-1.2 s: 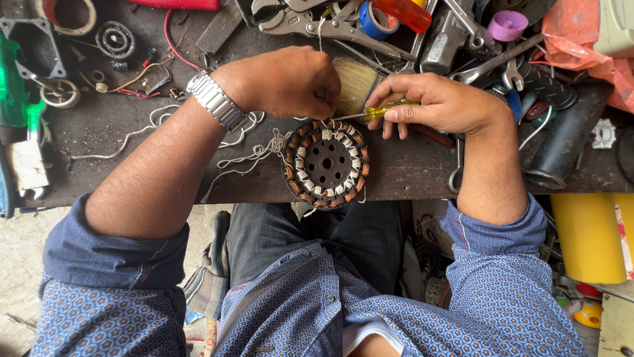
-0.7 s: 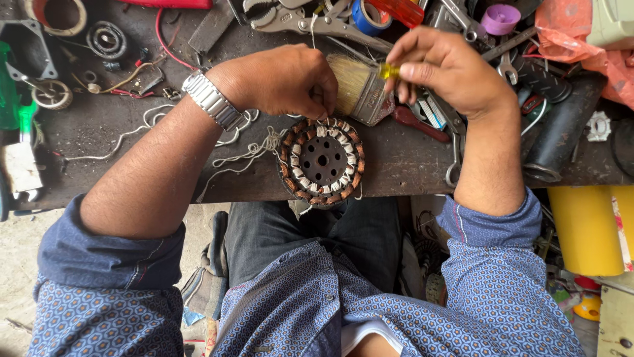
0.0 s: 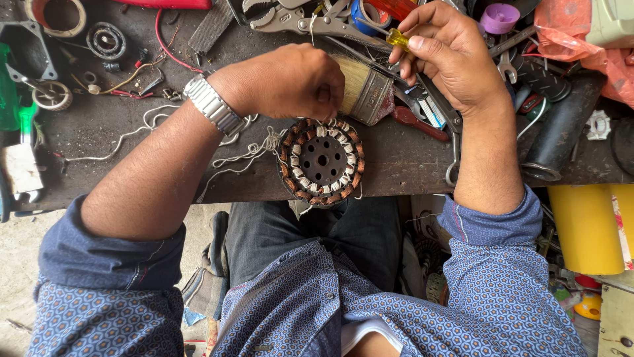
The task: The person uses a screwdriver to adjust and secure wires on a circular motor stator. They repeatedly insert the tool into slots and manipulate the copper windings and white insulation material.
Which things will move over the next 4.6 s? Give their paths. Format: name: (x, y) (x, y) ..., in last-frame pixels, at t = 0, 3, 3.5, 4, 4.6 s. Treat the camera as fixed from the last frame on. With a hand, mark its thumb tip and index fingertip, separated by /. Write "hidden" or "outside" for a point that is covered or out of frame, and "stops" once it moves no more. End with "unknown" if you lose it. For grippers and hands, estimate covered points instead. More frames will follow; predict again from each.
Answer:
yellow-handled screwdriver: (397, 39) (377, 119) (367, 123) (368, 118) (372, 116)
white binding string: (312, 34) hidden hidden (283, 102) (285, 103)
right hand: (413, 41)/(406, 32) (373, 125)/(372, 112) (363, 127)/(365, 118) (363, 120)/(364, 112) (369, 117)/(370, 110)

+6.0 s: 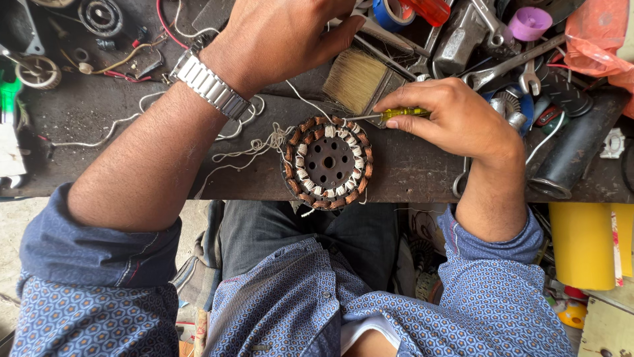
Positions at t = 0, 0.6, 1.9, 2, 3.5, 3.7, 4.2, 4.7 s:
yellow-handled screwdriver: (390, 115) (390, 121) (387, 127) (388, 127) (379, 133) (382, 131) (381, 130) (371, 121)
left hand: (352, 26)/(334, 23) (347, 25)/(326, 28) (349, 29)/(331, 31) (349, 31)/(332, 31) (349, 51)/(333, 43) (352, 49)/(338, 38) stops
right hand: (389, 126)/(379, 108) (390, 131)/(380, 114) (386, 137)/(379, 119) (386, 136)/(380, 120) (377, 145)/(372, 126) (380, 146)/(375, 125) (376, 142)/(372, 121) (365, 132)/(363, 114)

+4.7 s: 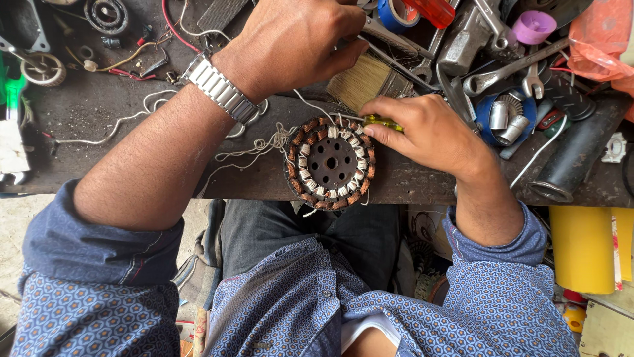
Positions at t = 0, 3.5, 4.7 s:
yellow-handled screwdriver: (372, 120) (393, 98) (388, 99)
white binding string: (304, 101) (310, 86) (306, 88)
left hand: (357, 46)/(341, 39) (357, 2)/outside (357, 16)/(349, 3)
right hand: (367, 131)/(365, 112) (401, 89)/(398, 87) (396, 92)/(397, 89)

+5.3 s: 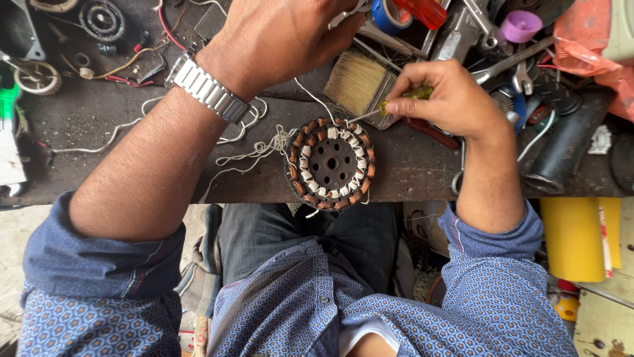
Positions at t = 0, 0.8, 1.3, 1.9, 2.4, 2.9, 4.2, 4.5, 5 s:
yellow-handled screwdriver: (385, 108) (387, 114) (384, 116) (383, 117) (380, 119) (382, 85) (449, 26) (466, 23) (484, 26)
white binding string: (308, 92) (305, 96) (305, 97) (306, 96) (306, 97) (301, 105) (337, 95) (345, 93) (337, 79)
left hand: (353, 24)/(347, 11) (350, 26)/(351, 9) (352, 26)/(345, 13) (350, 27)/(341, 18) (346, 38)/(336, 28) (366, 76)/(368, 28) unknown
right hand: (388, 110)/(388, 102) (392, 113)/(394, 109) (387, 110)/(390, 114) (385, 109)/(383, 115) (376, 132)/(377, 114) (377, 96)/(381, 86) (437, 31)/(463, 25) (446, 27)/(465, 18) (458, 31)/(453, 37)

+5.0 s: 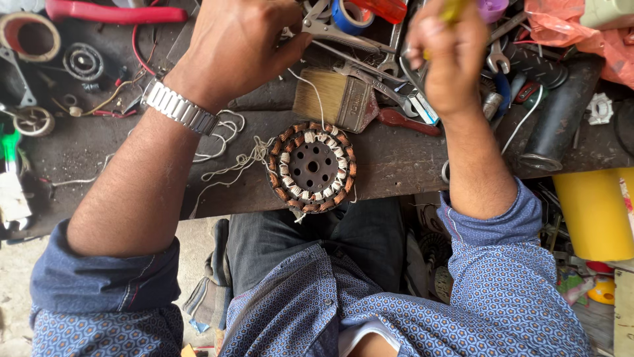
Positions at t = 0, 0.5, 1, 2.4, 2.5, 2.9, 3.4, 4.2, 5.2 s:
yellow-handled screwdriver: (446, 18) (384, 113) (443, 70) (384, 108) (383, 110) (391, 107) (371, 118) (417, 63) (371, 99)
paintbrush with red-brown handle: (357, 105) (358, 111) (397, 64) (419, 21) stops
white binding string: (312, 86) (311, 89) (328, 72) (304, 92) (304, 92) (305, 92) (304, 97) (336, 106) (297, 86)
left hand: (298, 38)/(285, 37) (299, 32)/(284, 36) (302, 34)/(289, 32) (305, 42)/(290, 38) (306, 42)/(290, 39) (307, 44)/(292, 39) (307, 45)/(291, 40) (327, 112)/(351, 75) (298, 17)/(298, 26)
right hand: (421, 26)/(419, 32) (376, 134)/(392, 107) (424, 82)/(432, 64) (367, 125)/(363, 123) (363, 130)/(360, 125) (377, 122)/(367, 121) (364, 137)/(353, 130) (434, 75)/(413, 71) (358, 109)/(351, 107)

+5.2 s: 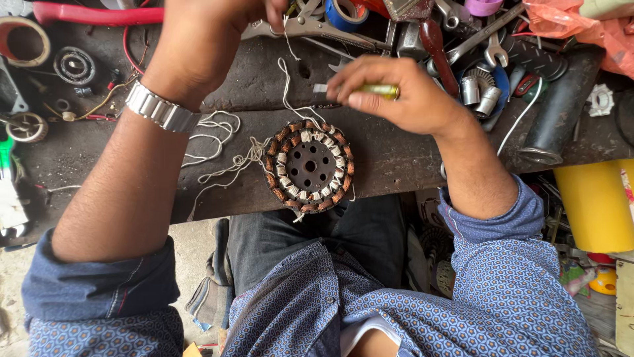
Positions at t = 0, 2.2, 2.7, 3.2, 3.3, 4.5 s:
yellow-handled screwdriver: (365, 90) (378, 103) (375, 102) (376, 106) (379, 99) (373, 98)
white binding string: (287, 81) hidden hidden (279, 103) (280, 103) (315, 120)
right hand: (352, 102)/(344, 100) (370, 115)/(369, 111) (364, 115)/(365, 109) (366, 123)/(362, 116) (368, 115)/(365, 109) (370, 102)/(361, 102)

